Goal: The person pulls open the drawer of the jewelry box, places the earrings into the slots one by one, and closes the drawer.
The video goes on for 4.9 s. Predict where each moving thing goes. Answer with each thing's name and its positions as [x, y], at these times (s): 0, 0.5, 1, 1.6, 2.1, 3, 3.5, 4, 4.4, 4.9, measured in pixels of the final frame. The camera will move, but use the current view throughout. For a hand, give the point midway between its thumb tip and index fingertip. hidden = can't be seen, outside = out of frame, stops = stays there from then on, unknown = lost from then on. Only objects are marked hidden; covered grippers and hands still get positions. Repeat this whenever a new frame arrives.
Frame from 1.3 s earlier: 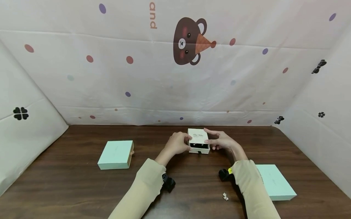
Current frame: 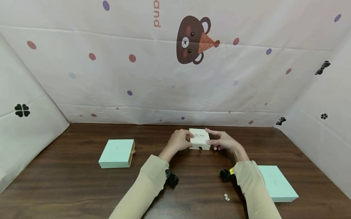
left hand: [195, 142] [194, 142] [195, 137] [213, 147] [228, 158] [251, 184] [255, 188] unknown
right hand: [208, 135] [208, 135] [212, 131] [230, 131] [255, 141] [279, 171] [279, 179] [282, 180] stops

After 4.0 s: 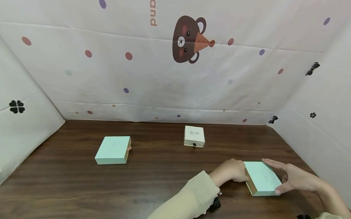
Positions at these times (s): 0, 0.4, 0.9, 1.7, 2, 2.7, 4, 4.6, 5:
mint green jewelry box with drawer: [262, 178] [263, 178] [265, 178] [258, 177] [255, 177] stops

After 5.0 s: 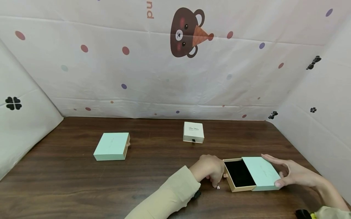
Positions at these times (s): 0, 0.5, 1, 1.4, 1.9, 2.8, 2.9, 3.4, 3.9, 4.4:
small silver earring: [217, 185] hidden hidden hidden hidden hidden hidden [242, 166] [241, 166] [239, 167]
left hand: [217, 186] [217, 186] [217, 186] [216, 180] [220, 178] [232, 171] [235, 171] [246, 170] [244, 170] [242, 170]

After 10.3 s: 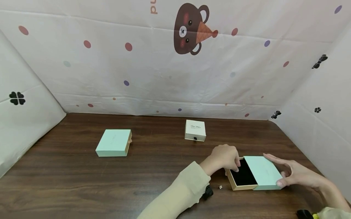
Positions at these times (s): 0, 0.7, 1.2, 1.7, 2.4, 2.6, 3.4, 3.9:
small silver earring: [220, 187] [220, 187] [220, 187] hidden hidden hidden [227, 184] [227, 183]
left hand: [242, 171] [238, 177] [230, 187] [223, 190] [223, 193] [223, 192] [228, 188] [228, 186]

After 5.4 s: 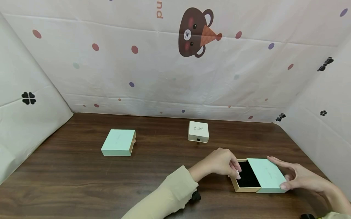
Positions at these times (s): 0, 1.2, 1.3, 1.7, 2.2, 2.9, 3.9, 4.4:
small silver earring: [237, 172] [248, 178] [248, 178] stops
left hand: [243, 178] [253, 183] [252, 183] [251, 184] [250, 184] [251, 182] [232, 177] [234, 179]

